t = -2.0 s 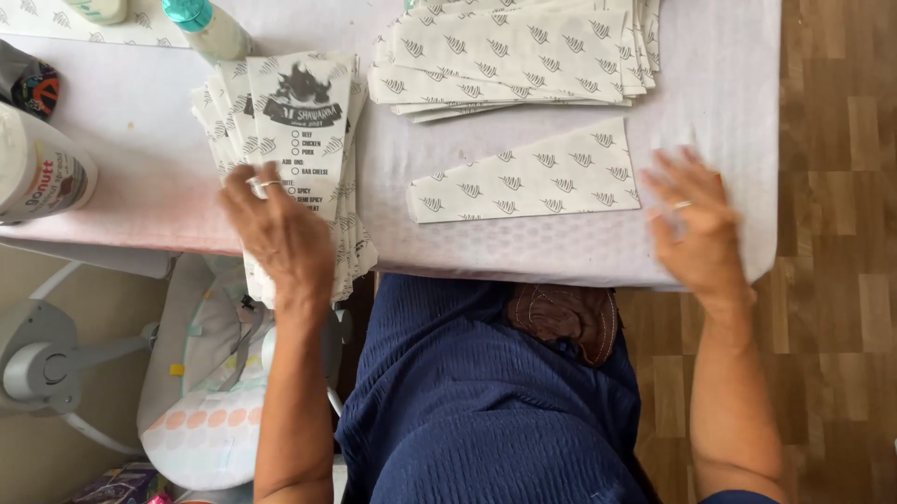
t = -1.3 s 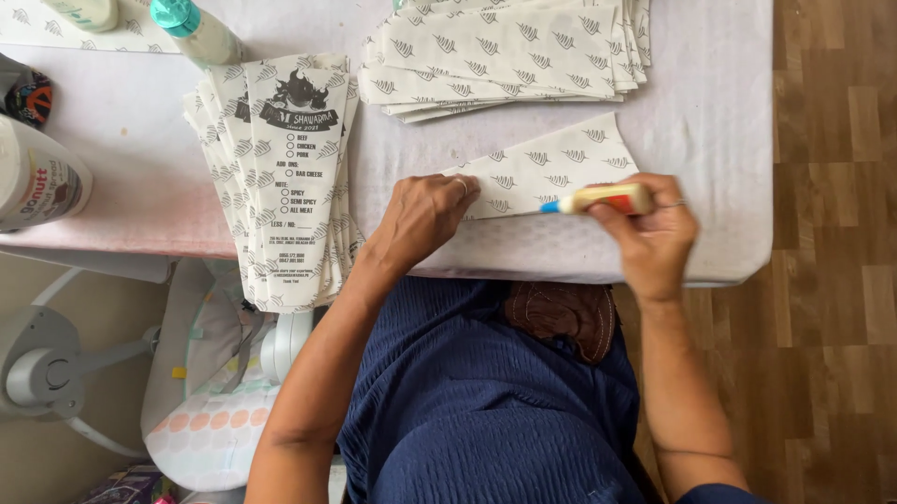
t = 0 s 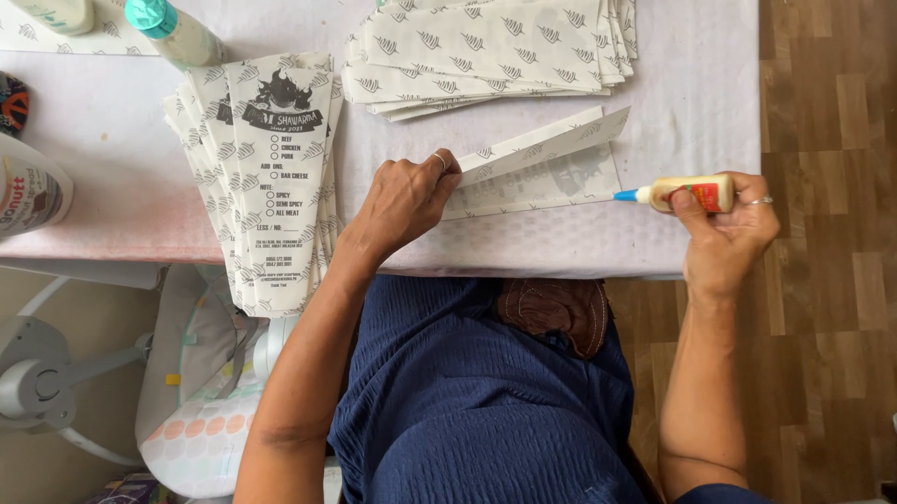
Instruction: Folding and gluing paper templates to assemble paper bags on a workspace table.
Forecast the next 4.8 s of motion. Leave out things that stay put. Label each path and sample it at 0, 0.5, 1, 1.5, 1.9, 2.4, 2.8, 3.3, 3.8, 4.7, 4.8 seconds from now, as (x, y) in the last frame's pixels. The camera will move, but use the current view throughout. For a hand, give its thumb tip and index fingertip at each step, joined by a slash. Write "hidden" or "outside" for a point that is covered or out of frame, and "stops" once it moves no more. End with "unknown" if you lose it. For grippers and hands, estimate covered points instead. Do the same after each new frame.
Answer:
small glue bottle with blue tip: (684, 195) (555, 200) (509, 195) (689, 197) (682, 171) (685, 185) (685, 185) (685, 185) (685, 185) (680, 174) (680, 183)
printed tapered paper bag: (521, 174) (517, 166) (514, 168) (514, 171) (519, 171) (515, 171) (512, 173) (502, 180) (496, 226) (267, 172) (267, 172)
printed tapered paper bag: hidden hidden hidden hidden hidden hidden hidden hidden (484, 50) (522, 169) (524, 170)
left hand: (452, 174)/(445, 178) (450, 171)/(448, 168) (451, 176)/(447, 176) (473, 237)/(484, 204) (475, 225)/(485, 206) (473, 216)/(482, 208) (458, 254)/(470, 211) (524, 276)/(494, 197) (480, 271)/(487, 254) (471, 215)/(472, 192) (482, 217)/(480, 200)
right hand: (680, 189)/(712, 192) (544, 202)/(568, 193) (508, 196)/(527, 185) (692, 187)/(715, 193) (672, 173)/(698, 130) (587, 197)/(589, 197) (526, 260)/(549, 187) (483, 237)/(497, 150) (584, 124)/(596, 112) (678, 189)/(704, 148) (663, 195)/(708, 151)

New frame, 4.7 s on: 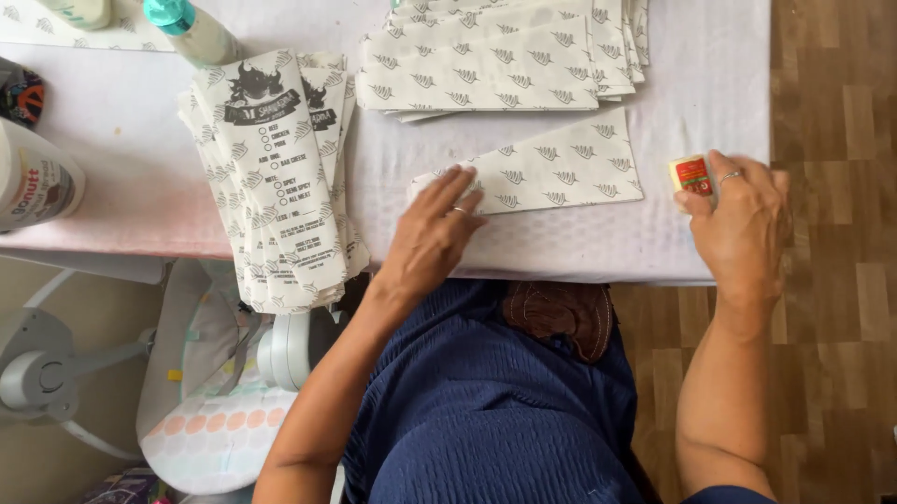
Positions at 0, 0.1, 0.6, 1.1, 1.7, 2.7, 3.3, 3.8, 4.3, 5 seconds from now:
small glue bottle with blue tip: (691, 181) (690, 189) (595, 200) (732, 199) (589, 200) (584, 250) (692, 194) (698, 198) stops
printed tapered paper bag: (533, 172) (535, 174) (539, 171) (540, 170) (539, 169) (535, 172) (520, 186) stops
left hand: (482, 217)/(484, 194) (492, 219)/(491, 202) (476, 186)/(474, 187) (476, 184)/(473, 184) (472, 172)/(470, 174) (480, 235)/(497, 212) (460, 222)/(462, 219) (466, 222)/(472, 224) (466, 220)/(472, 223) (477, 234)/(503, 215)
right hand: (688, 196)/(716, 155) (673, 201)/(718, 159) (580, 205)/(603, 185) (716, 188)/(755, 185) (573, 200)/(598, 189) (591, 236)/(588, 200) (676, 193)/(703, 158) (585, 216)/(584, 216) (586, 211)/(587, 214) (570, 236)/(570, 209)

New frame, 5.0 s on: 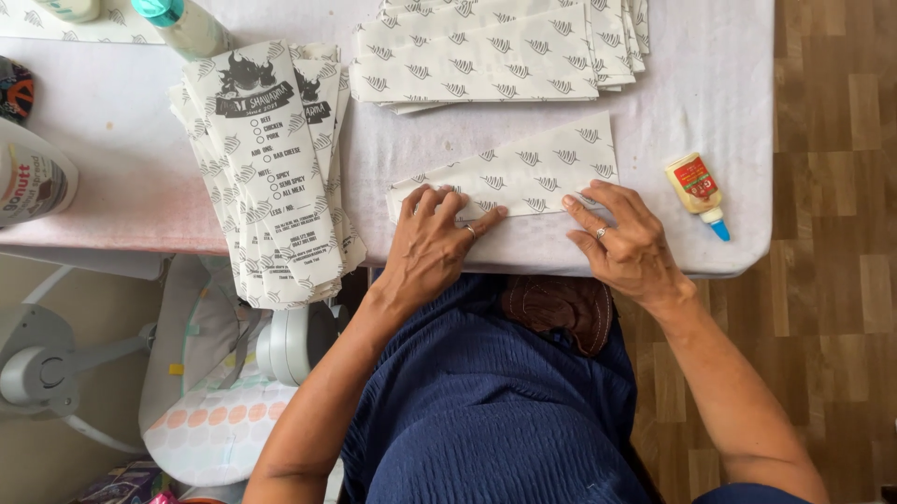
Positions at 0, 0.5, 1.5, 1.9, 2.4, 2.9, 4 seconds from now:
small glue bottle with blue tip: (697, 189) (697, 189) (697, 189) (697, 189) (697, 189) (697, 189) (643, 185)
printed tapered paper bag: (512, 175) (511, 179) (506, 181) (513, 179) (504, 182) (500, 223) (266, 169)
printed tapered paper bag: hidden hidden hidden hidden (488, 54) (480, 60) (517, 169)
left hand: (472, 226)/(498, 206) (479, 237)/(498, 211) (439, 242)/(423, 221) (479, 200)/(465, 163) (393, 238)/(387, 181) (452, 257)/(448, 203) (465, 193)/(460, 193)
right hand: (566, 228)/(566, 200) (567, 230)/(564, 204) (569, 190)/(587, 190) (494, 185)/(501, 155) (578, 164)/(613, 122) (530, 113)/(520, 59) (633, 197)/(670, 170)

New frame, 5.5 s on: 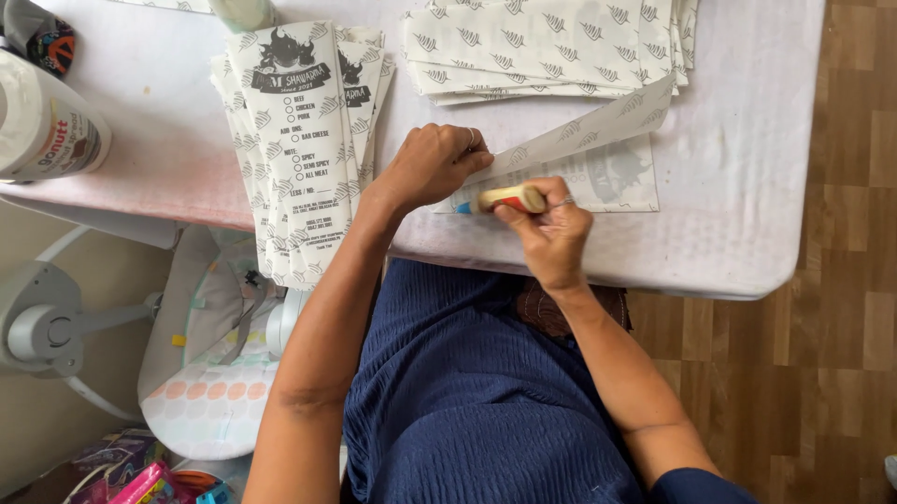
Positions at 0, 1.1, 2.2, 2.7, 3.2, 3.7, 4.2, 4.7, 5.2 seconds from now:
small glue bottle with blue tip: (507, 200) (729, 204) (729, 204) (729, 204) (729, 204) (729, 204) (729, 204) (729, 204) (727, 197)
printed tapered paper bag: (554, 161) (549, 171) (549, 173) (550, 173) (545, 176) (548, 176) (536, 203) (306, 139) (308, 146)
printed tapered paper bag: hidden hidden hidden hidden hidden hidden (547, 40) (540, 48) (574, 170)
left hand: (485, 155)/(478, 162) (498, 207)/(499, 208) (511, 243)/(521, 207) (535, 190)/(527, 185) (428, 223)/(419, 168) (553, 260)/(522, 174) (517, 255)/(517, 220) (292, 166)/(256, 148) (510, 206)/(515, 179)
right hand: (501, 203)/(523, 200) (627, 204)/(622, 205) (527, 186)/(533, 159) (584, 213)/(618, 131) (587, 222)/(638, 119) (582, 196)/(626, 120) (642, 198)/(706, 141) (605, 97)/(578, 85) (725, 204)/(748, 175)

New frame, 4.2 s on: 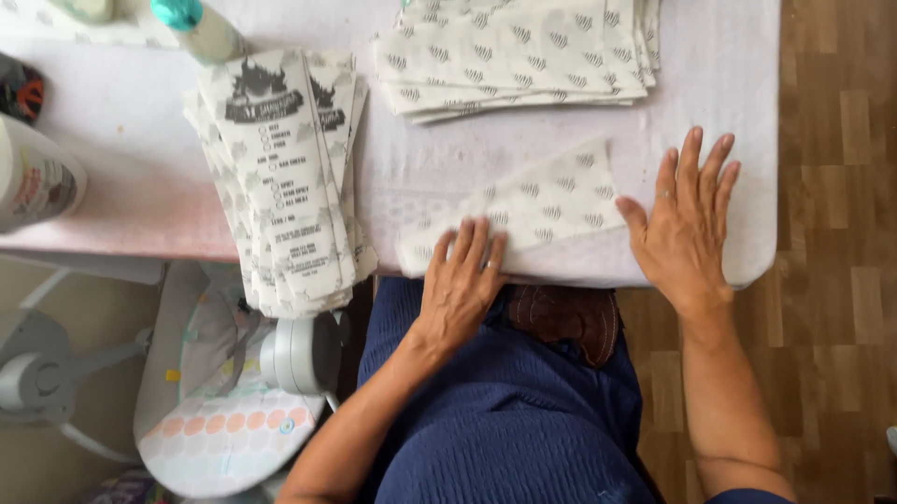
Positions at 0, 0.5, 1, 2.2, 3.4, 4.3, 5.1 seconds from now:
small glue bottle with blue tip: (701, 203) (701, 203) (700, 195) (727, 201) (546, 205) (601, 248) (703, 187)
printed tapered paper bag: (516, 214) (283, 169) (284, 176) stops
printed tapered paper bag: (512, 56) (505, 65) (548, 181) (547, 180) (537, 178) (543, 180) (412, 171)
left hand: (502, 266)/(499, 232) (271, 197)/(232, 183) (490, 220)/(493, 193) (479, 184)/(475, 186) (484, 194)/(481, 192) (485, 253)/(504, 221) (377, 236)/(363, 223)
right hand: (618, 202)/(674, 143) (573, 106)/(546, 96) (700, 201)/(718, 172) (719, 192)/(751, 189) (546, 201)/(561, 185) (607, 232)/(603, 216) (594, 104)/(585, 65)

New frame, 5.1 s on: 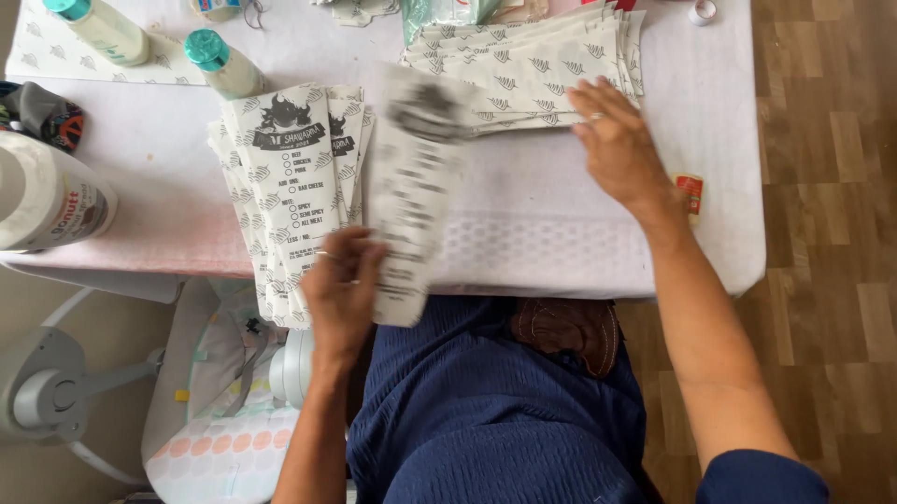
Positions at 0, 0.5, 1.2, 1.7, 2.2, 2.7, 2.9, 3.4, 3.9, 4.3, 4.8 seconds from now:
small glue bottle with blue tip: (690, 197) (690, 197) (639, 215) (692, 207) (651, 208) (478, 228) (546, 211) (554, 268) (567, 272) (709, 229) (707, 226)
printed tapered paper bag: (413, 189) (307, 192) (332, 195) stops
printed tapered paper bag: (526, 84) (531, 191) (538, 193) (538, 193) (539, 194) (538, 185) (535, 187) (539, 192) (535, 195) (525, 205) (526, 243)
left hand: (381, 248)/(368, 236) (361, 224)/(370, 213) (483, 223)/(482, 224) (472, 204)/(468, 203) (472, 203)/(465, 206) (464, 195)/(465, 198) (468, 203)/(468, 203) (501, 273)/(504, 228) (506, 282)/(505, 230) (474, 284)/(445, 250) (484, 288)/(484, 257)
right hand: (581, 126)/(571, 92) (608, 210)/(593, 201) (631, 220)/(657, 205) (678, 203)/(709, 203) (640, 203)/(669, 201) (468, 234)/(482, 223) (539, 210)/(559, 201) (554, 260)/(551, 219) (564, 259)/(557, 222) (705, 212)/(720, 211) (606, 144)/(604, 121)

